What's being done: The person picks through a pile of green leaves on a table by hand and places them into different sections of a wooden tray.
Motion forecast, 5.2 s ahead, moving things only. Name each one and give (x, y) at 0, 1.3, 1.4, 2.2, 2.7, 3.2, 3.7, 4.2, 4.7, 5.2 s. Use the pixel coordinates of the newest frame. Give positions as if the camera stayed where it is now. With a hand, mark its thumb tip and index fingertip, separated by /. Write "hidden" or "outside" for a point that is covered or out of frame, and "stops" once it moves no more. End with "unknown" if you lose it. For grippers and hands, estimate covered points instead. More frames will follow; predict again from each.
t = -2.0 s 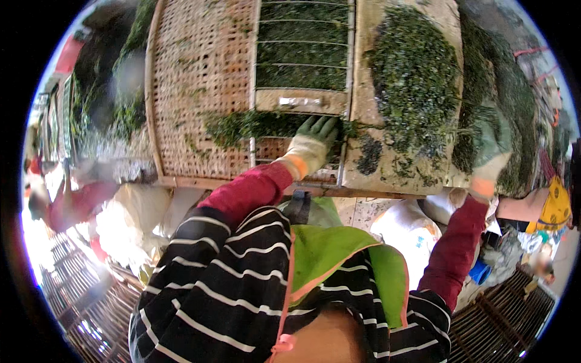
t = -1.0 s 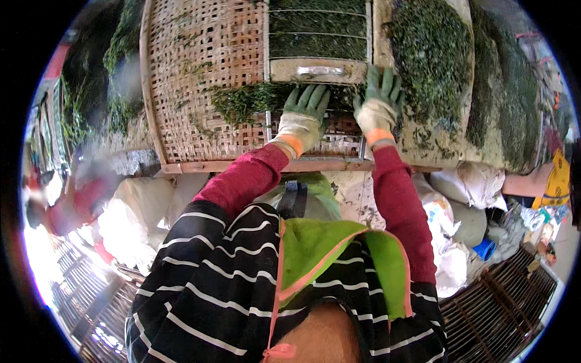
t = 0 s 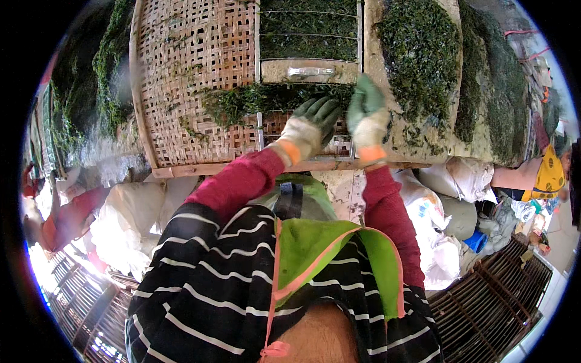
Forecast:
bunch of wet green leaves: (281, 99) (273, 98) (273, 98) (276, 98) (306, 96) (298, 96) (310, 100) stops
left hand: (325, 131)/(330, 111) (301, 159)/(303, 134) (299, 160)/(302, 135) (255, 110)/(247, 82) (284, 85)/(291, 62) (268, 107)/(275, 84) (265, 97)/(256, 63) (265, 99)/(254, 64) (286, 121)/(288, 94) (298, 122)/(302, 95)
right hand: (346, 97)/(353, 78) (357, 84)/(354, 69) (334, 89)/(326, 74) (277, 120)/(270, 97) (285, 133)/(288, 129) (303, 112)/(303, 100) (358, 93)/(361, 80) (470, 68)/(470, 61) (337, 98)/(331, 80) (317, 122)/(310, 102)

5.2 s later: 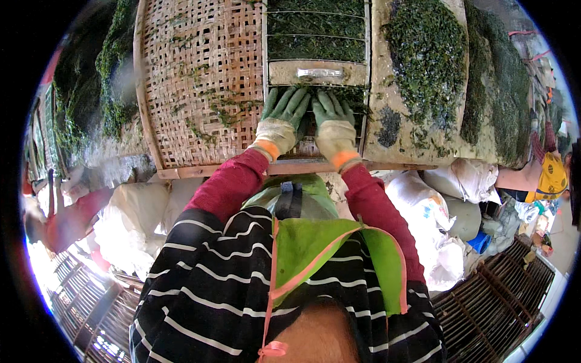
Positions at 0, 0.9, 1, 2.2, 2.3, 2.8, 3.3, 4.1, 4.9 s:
wooden press block with metal handle: (319, 74) (319, 74) (319, 74) (319, 74) (319, 74) (319, 74) (316, 74) (312, 98) (313, 101)
left hand: (303, 123)/(307, 96) (244, 156)/(240, 133) (227, 141)/(216, 117) (250, 130)/(240, 112) (247, 135)/(235, 119) (270, 116)/(254, 97) (285, 125)/(272, 99) (290, 120)/(269, 84) (284, 115)/(276, 80)
right hand: (323, 123)/(315, 103) (315, 114)/(305, 98) (314, 114)/(304, 97) (324, 127)/(318, 105) (332, 134)/(330, 111) (327, 93)/(321, 83) (309, 98)/(296, 89) (315, 107)/(308, 101) (343, 100)/(336, 86)

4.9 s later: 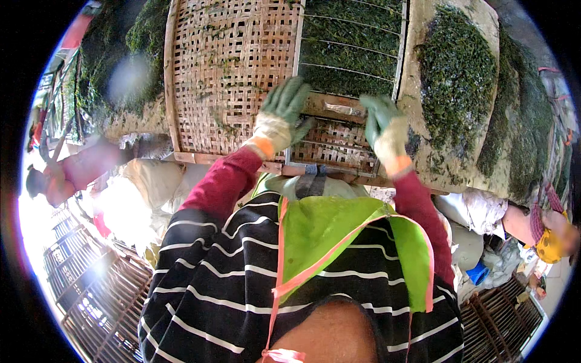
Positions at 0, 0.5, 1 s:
left hand: (308, 120)/(306, 84) (275, 114)/(276, 97) (169, 104)/(162, 94)
right hand: (368, 115)/(363, 101) (366, 130)/(364, 121) (239, 82)/(240, 56)

